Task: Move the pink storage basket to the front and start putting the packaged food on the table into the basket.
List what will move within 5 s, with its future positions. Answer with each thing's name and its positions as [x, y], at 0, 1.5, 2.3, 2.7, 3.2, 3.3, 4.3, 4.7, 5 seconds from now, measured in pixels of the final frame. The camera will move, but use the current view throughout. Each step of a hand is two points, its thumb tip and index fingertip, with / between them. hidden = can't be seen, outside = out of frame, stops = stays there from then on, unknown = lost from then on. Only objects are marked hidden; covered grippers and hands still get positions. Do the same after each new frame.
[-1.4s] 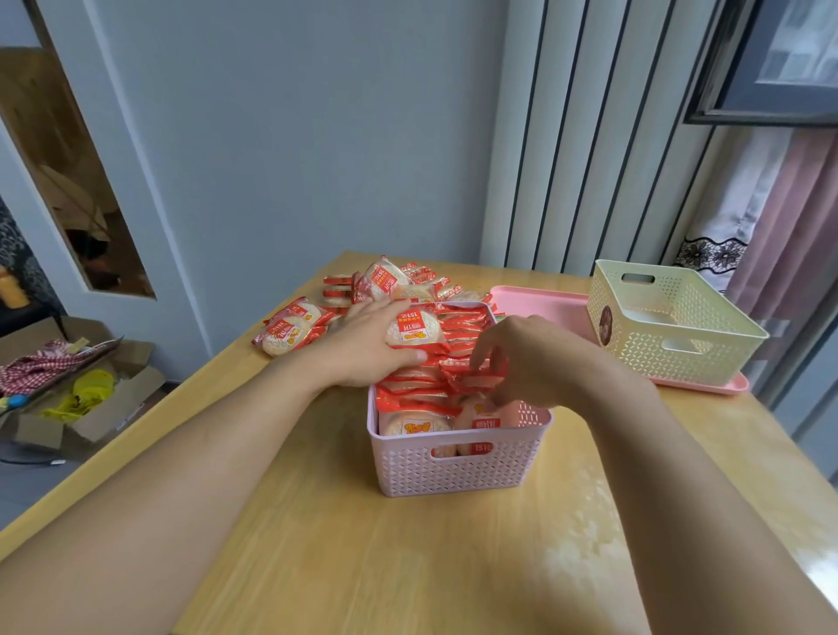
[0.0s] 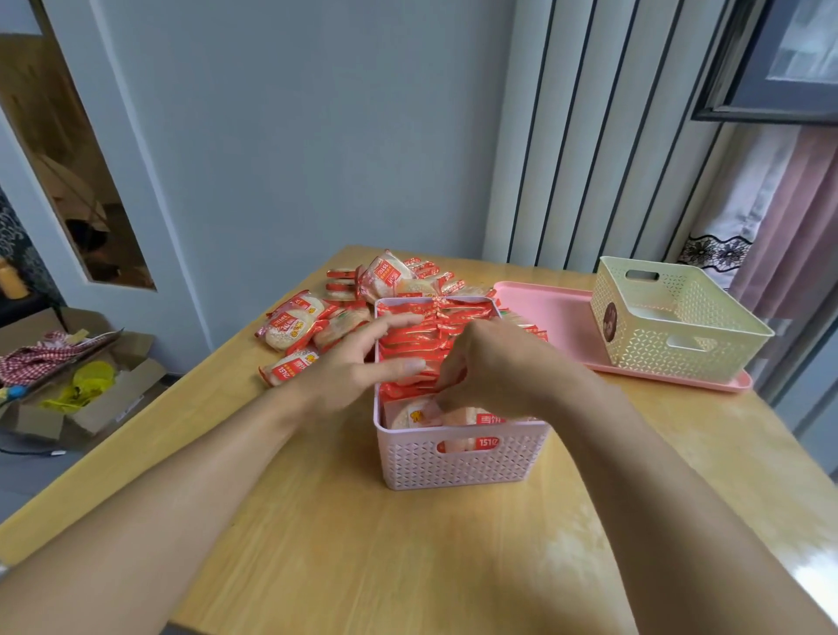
red rice cracker packet: [426, 414] [454, 295] [502, 375] [489, 401] [500, 405] stops
red rice cracker packet: [524, 329] [524, 329] [524, 329] [524, 329] [524, 329] [524, 329] [514, 326] [528, 322] [545, 290]
left hand: [426, 363]/[429, 324] [466, 281]/[461, 302] [466, 325]/[455, 306] [474, 430]/[462, 331] [482, 401]/[464, 335] [497, 407]/[457, 332] [503, 420]/[460, 329] [504, 415]/[460, 331] [506, 364]/[456, 318]
right hand: [426, 408]/[432, 401] [483, 325]/[484, 307] [517, 361]/[499, 331] [512, 396]/[501, 386] [551, 326]/[525, 319] [559, 342]/[532, 322] [510, 333]/[528, 344] [549, 324]/[547, 345] [583, 296]/[556, 301]

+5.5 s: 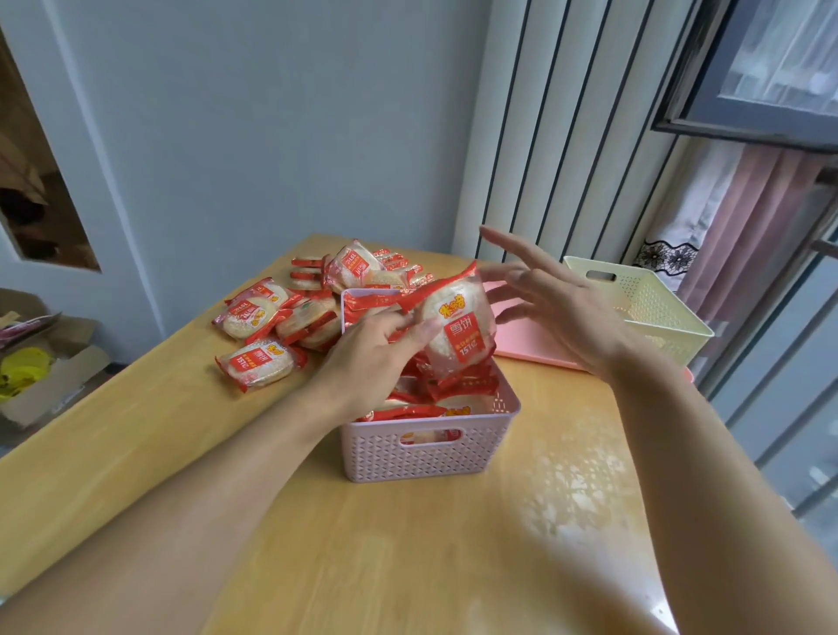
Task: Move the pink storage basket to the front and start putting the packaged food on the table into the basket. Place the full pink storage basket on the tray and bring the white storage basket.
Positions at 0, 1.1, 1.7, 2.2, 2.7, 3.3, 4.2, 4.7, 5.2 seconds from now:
pink storage basket: [424, 412] [424, 412] [424, 412] [424, 412] [422, 403] [456, 322] [535, 341] [526, 313] [515, 299]
red rice cracker packet: [453, 323] [467, 396] [462, 402] [466, 404] hidden hidden hidden hidden hidden
left hand: [442, 319]/[447, 342] [473, 385]/[459, 345] [427, 361]/[412, 321] [420, 342]/[394, 303] [351, 335]/[361, 341] [407, 342]/[391, 299] [513, 388]/[487, 319] [492, 354]/[462, 322] [467, 361]/[454, 336]
right hand: [501, 278]/[478, 241] [500, 400]/[482, 407] [470, 373]/[442, 369] [446, 320]/[430, 315] [467, 313]/[464, 313] [516, 329]/[505, 321] [587, 316]/[588, 355] [537, 323]/[532, 325] [527, 295]/[520, 308]

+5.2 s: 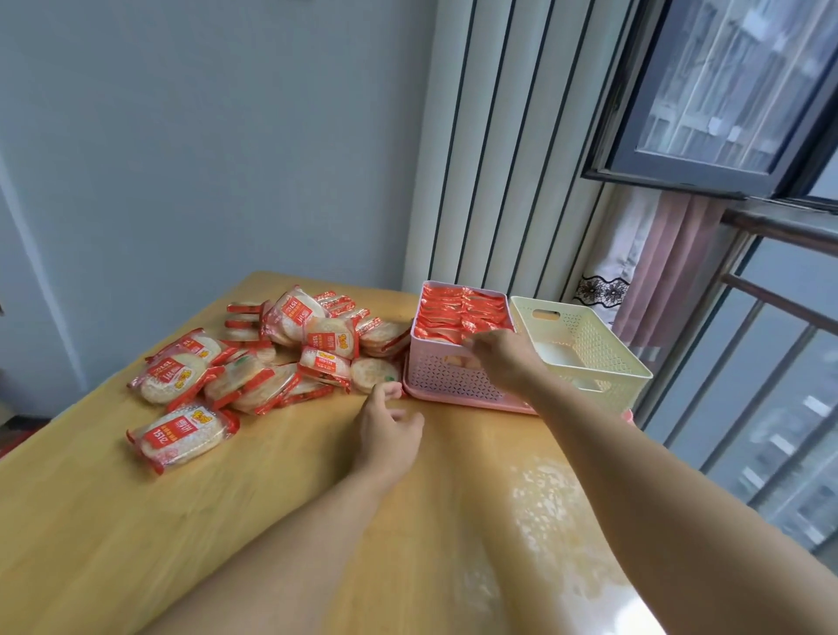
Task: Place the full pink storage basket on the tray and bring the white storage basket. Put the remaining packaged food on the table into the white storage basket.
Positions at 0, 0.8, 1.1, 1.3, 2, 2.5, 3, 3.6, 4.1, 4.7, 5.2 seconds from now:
pink storage basket: [462, 347] [463, 329] stops
cream-white storage basket: [579, 354] [635, 271] [386, 285] [357, 365] [392, 503] stops
bunch of red rice cracker packets: [182, 435] [182, 435] [182, 435] [182, 435] [182, 435] [200, 423] [217, 388] [245, 324] [300, 378] [341, 474] [310, 512]
bunch of red rice cracker packets: [254, 384] [254, 384] [254, 384] [254, 384] [254, 384] [254, 384] [262, 388] [318, 327] [387, 420] [428, 509] [428, 509]
left hand: [416, 415]/[402, 388] [401, 361]/[392, 359] [254, 210]/[285, 253] [261, 357]/[263, 357] [244, 422]/[206, 442] [221, 454]/[204, 355] [220, 429]/[238, 360] [259, 333]/[281, 316] [300, 393]/[337, 392] [365, 507]/[381, 413] [358, 464]/[351, 390]
right hand: [474, 343]/[469, 355] [580, 334]/[567, 327] [451, 407]/[431, 376] [435, 465]/[397, 438] [387, 453]/[345, 421] [267, 413]/[222, 353] [283, 397]/[263, 364] [346, 305]/[296, 294] [390, 420]/[370, 392] [391, 438]/[387, 398] [410, 483]/[383, 465]

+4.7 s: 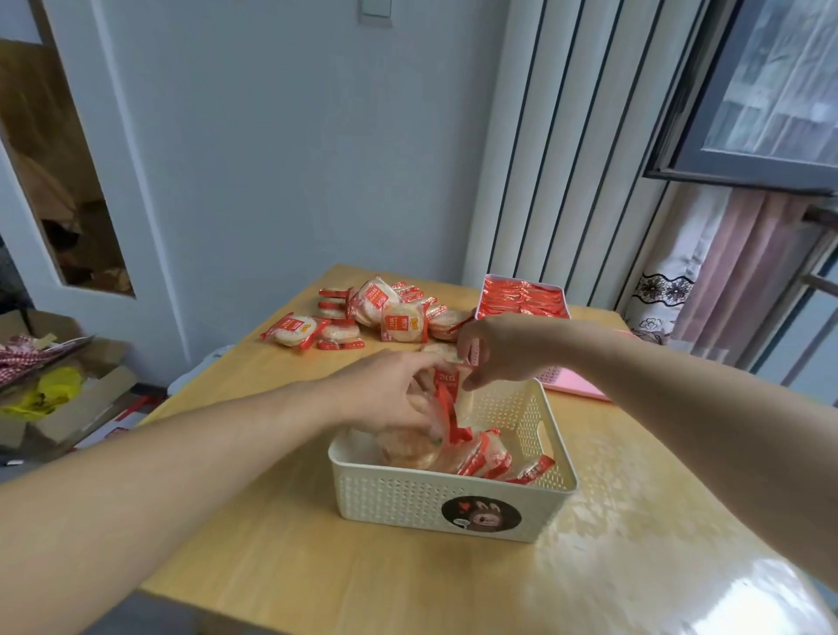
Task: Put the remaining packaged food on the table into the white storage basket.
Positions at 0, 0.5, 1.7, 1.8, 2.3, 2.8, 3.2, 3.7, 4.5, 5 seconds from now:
bunch of red rice cracker packets: [422, 419] [389, 446] stops
bunch of red rice cracker packets: [386, 309] [386, 309] [386, 306] [386, 307] [390, 323] [389, 318] [435, 327] [434, 421] stops
bunch of red rice cracker packets: [292, 330] [292, 330] [303, 325] [306, 327] [328, 338] [353, 338] [358, 338] [373, 273] [413, 411] [413, 411]
bunch of red rice cracker packets: [334, 302] [334, 302] [334, 302] [334, 302] [334, 302] [334, 302] [334, 302] [334, 302] [334, 302] [353, 300]
bunch of red rice cracker packets: [416, 297] [416, 297] [416, 297] [416, 297] [416, 297] [416, 297] [416, 297] [416, 297] [416, 297] [391, 298]
left hand: [444, 438]/[456, 372] [438, 407]/[429, 356] [359, 333]/[324, 290] [354, 345]/[317, 290] [339, 351]/[332, 310] [338, 342]/[358, 321] [338, 339]/[351, 328] [354, 285]/[358, 279] [397, 318]/[409, 309] [378, 317]/[355, 276]
right hand: [464, 391]/[460, 363] [478, 427]/[455, 415] [412, 315]/[396, 282] [405, 317]/[379, 266] [394, 340]/[360, 291] [396, 334]/[381, 294] [445, 342]/[423, 330] [465, 364]/[449, 336] [445, 326]/[429, 297] [378, 322]/[375, 272]

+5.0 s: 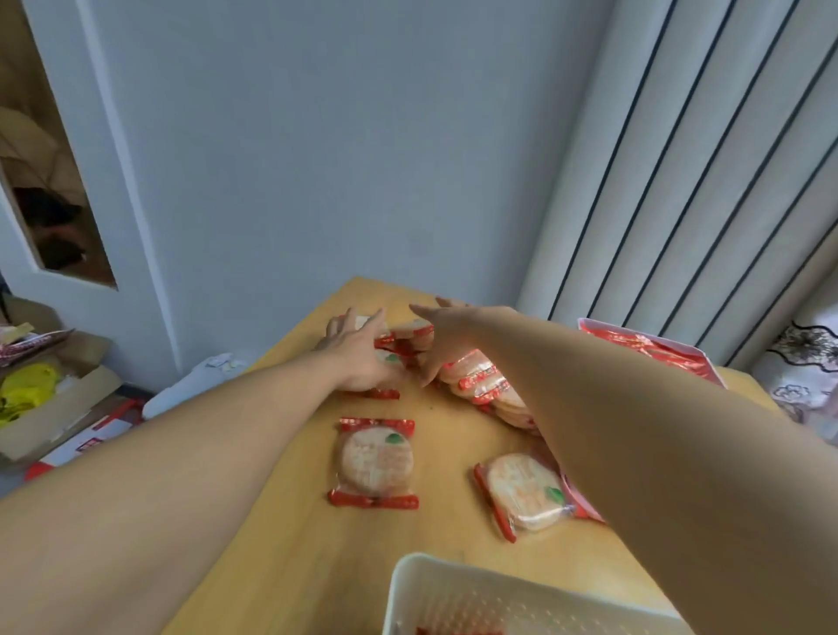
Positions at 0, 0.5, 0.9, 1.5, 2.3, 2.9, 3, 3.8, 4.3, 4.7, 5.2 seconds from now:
cream-white storage basket: [524, 606] [524, 606] [524, 606] [524, 606] outside outside outside outside outside stops
bunch of red rice cracker packets: [376, 347] [385, 357] [403, 384] outside outside outside stops
bunch of red rice cracker packets: [432, 343] [436, 349] [505, 316] outside outside outside stops
red rice cracker packet: hidden hidden hidden hidden [532, 589] [612, 598] [610, 614] [617, 536] [545, 495] [579, 509] [525, 478]
left hand: [413, 379]/[381, 306] [401, 382]/[401, 349] [446, 347]/[439, 315] outside/[679, 603] outside/[521, 556] outside/[451, 533] outside/[444, 566] [438, 501]/[486, 498] [511, 444]/[507, 461] [552, 476]/[519, 441] [505, 458]/[490, 395]
right hand: [413, 388]/[411, 302] [448, 366]/[426, 332] [532, 367]/[506, 297] outside/[666, 547] [505, 528]/[513, 549] [625, 491]/[586, 514] [612, 500]/[582, 532] [608, 505]/[613, 478] [631, 506]/[583, 479] [552, 511]/[627, 385] [555, 484]/[572, 474]

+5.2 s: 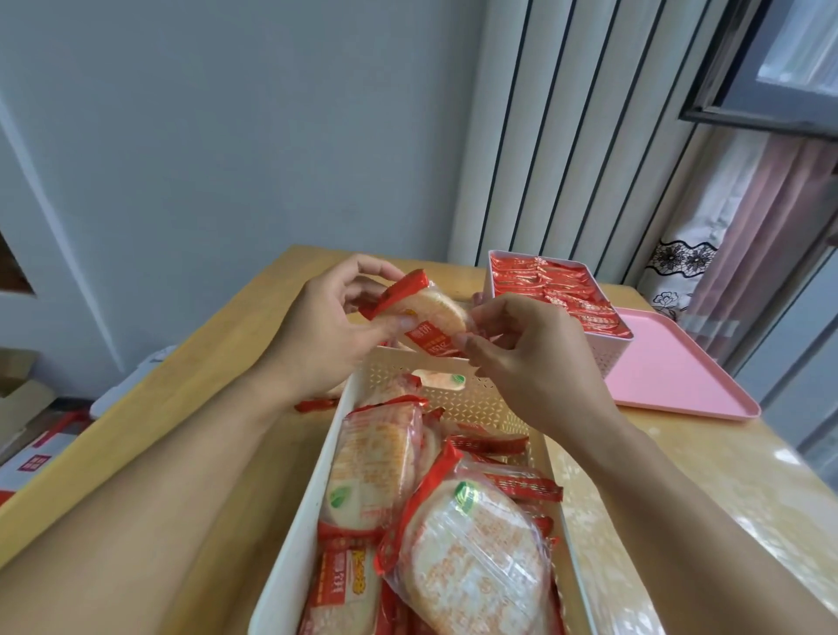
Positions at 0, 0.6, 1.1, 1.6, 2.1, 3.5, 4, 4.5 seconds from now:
red rice cracker packet: [422, 316] [398, 362] [382, 351] [405, 387] [412, 387] [388, 400] hidden hidden
red rice cracker packet: hidden [433, 426] [427, 368] [480, 342] [481, 386] [496, 407] [496, 407] hidden
red rice cracker packet: hidden hidden hidden hidden hidden [444, 366] [440, 402] [436, 415]
red rice cracker packet: hidden hidden hidden hidden hidden [510, 446] [515, 449] [517, 385]
left hand: [417, 323]/[402, 282] [409, 369]/[410, 344] [405, 363]/[414, 334] [413, 375]/[415, 369] [410, 380]/[435, 364] [444, 347]/[440, 340] [446, 381]/[466, 359] [453, 408]/[468, 386]
right hand: [454, 337]/[466, 328] [442, 410]/[386, 382] [462, 365]/[459, 353] [498, 345]/[495, 301] [486, 388]/[493, 359] [486, 332]/[488, 342] [526, 437]/[497, 413] [521, 353]/[493, 304]

